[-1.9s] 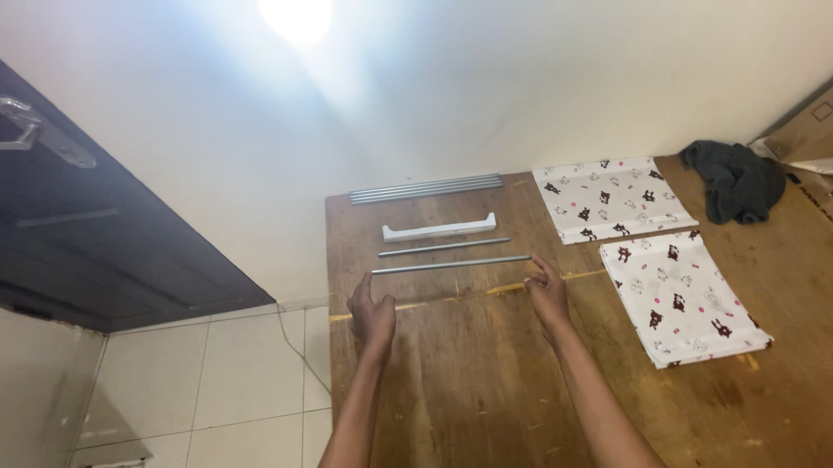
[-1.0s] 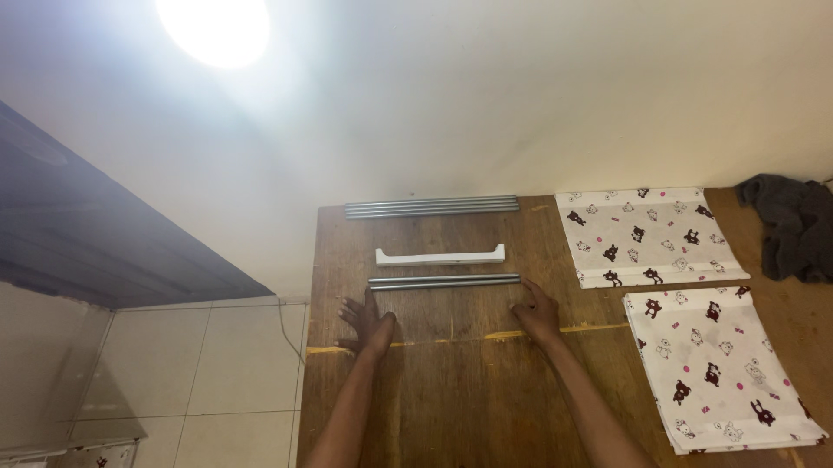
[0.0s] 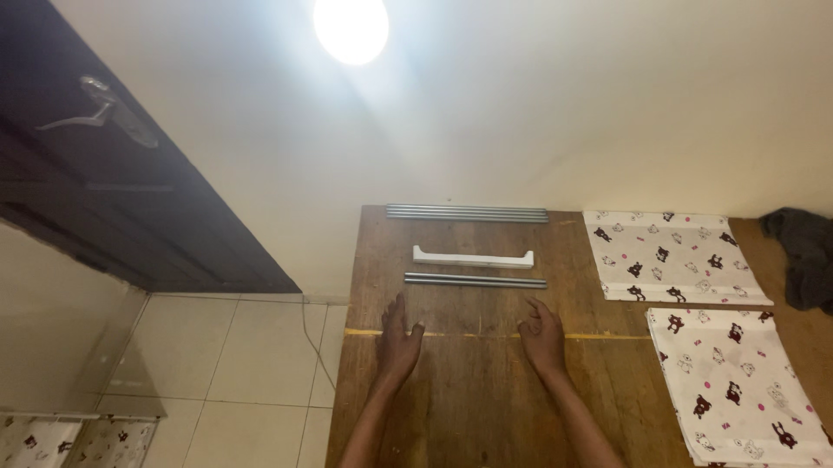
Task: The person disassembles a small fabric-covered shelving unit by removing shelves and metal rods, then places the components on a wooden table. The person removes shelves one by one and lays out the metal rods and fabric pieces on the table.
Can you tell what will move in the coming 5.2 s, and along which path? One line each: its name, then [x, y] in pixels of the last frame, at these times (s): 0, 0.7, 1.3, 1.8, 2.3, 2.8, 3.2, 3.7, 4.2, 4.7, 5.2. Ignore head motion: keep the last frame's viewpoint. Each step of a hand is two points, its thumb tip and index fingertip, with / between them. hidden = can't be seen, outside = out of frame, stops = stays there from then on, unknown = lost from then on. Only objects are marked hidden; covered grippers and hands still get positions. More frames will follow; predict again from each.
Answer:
left hand: [421, 322]/[398, 291] [13, 399]/outside outside outside outside outside outside outside outside outside outside
right hand: [522, 321]/[528, 295] [210, 305]/[229, 297] outside outside outside outside outside outside outside outside outside

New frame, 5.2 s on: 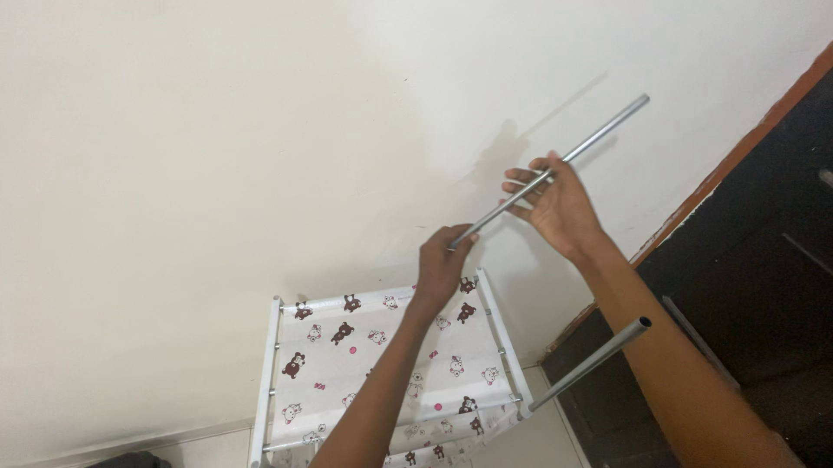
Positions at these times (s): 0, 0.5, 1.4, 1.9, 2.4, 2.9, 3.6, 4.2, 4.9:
short gray metal rod: [548, 173] [632, 200] outside outside hidden hidden outside outside hidden
left hand: [475, 234]/[473, 225] [491, 192]/[494, 162] outside outside outside outside outside outside outside
right hand: [555, 162]/[537, 175] [774, 206]/[751, 197] unknown

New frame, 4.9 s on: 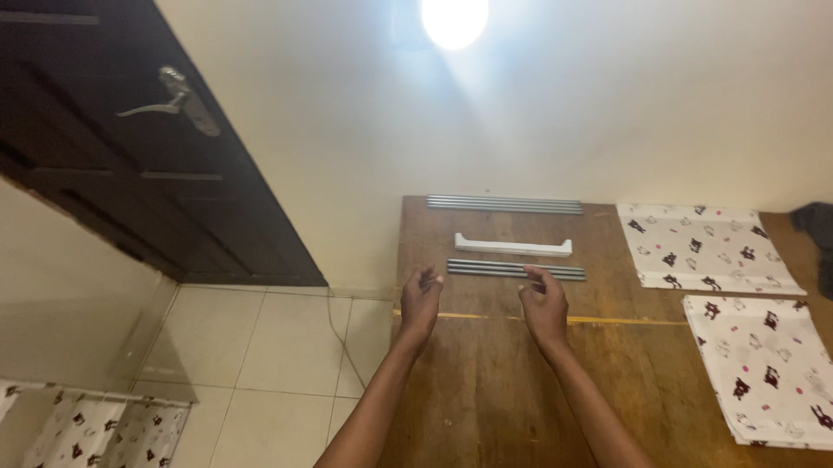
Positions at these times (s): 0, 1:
left hand: [439, 278]/[432, 267] outside
right hand: [522, 287]/[527, 270] outside

